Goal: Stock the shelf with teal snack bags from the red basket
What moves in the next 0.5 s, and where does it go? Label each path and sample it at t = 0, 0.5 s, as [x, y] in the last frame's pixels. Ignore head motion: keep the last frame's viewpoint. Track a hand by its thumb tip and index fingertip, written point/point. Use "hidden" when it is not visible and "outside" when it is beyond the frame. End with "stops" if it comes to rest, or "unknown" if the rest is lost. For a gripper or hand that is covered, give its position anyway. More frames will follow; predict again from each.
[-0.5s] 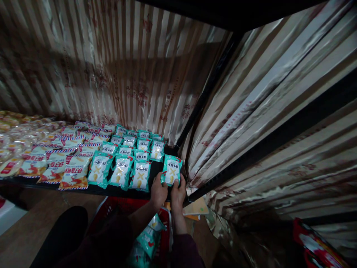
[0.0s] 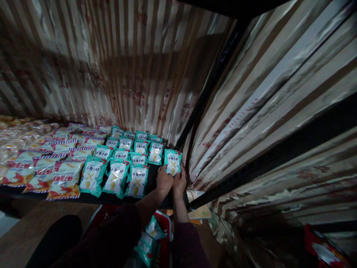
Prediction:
teal snack bag: [172, 162] [173, 154]
left hand: [168, 174]/[167, 166] [170, 163]/[168, 157]
right hand: [179, 173]/[180, 166] [178, 164]/[179, 158]

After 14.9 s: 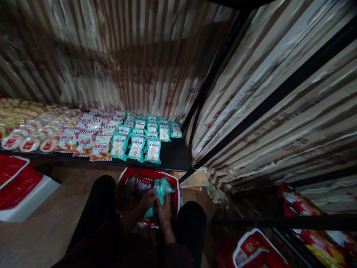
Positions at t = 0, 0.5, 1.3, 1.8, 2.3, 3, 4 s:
teal snack bag: [162, 191] [155, 192] [169, 182] [176, 167] [179, 150] [182, 135] [180, 134]

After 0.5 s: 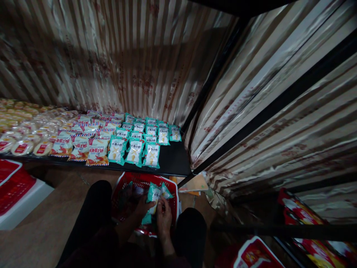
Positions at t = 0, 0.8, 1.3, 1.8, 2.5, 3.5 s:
teal snack bag: [153, 198] [168, 189] [175, 172] [178, 155] [182, 139] [179, 138]
right hand: [159, 202]/[161, 198] [171, 197]/[172, 192] [177, 180]/[178, 177] [182, 160]/[183, 158] [184, 143]/[186, 143] [179, 144]/[184, 140]

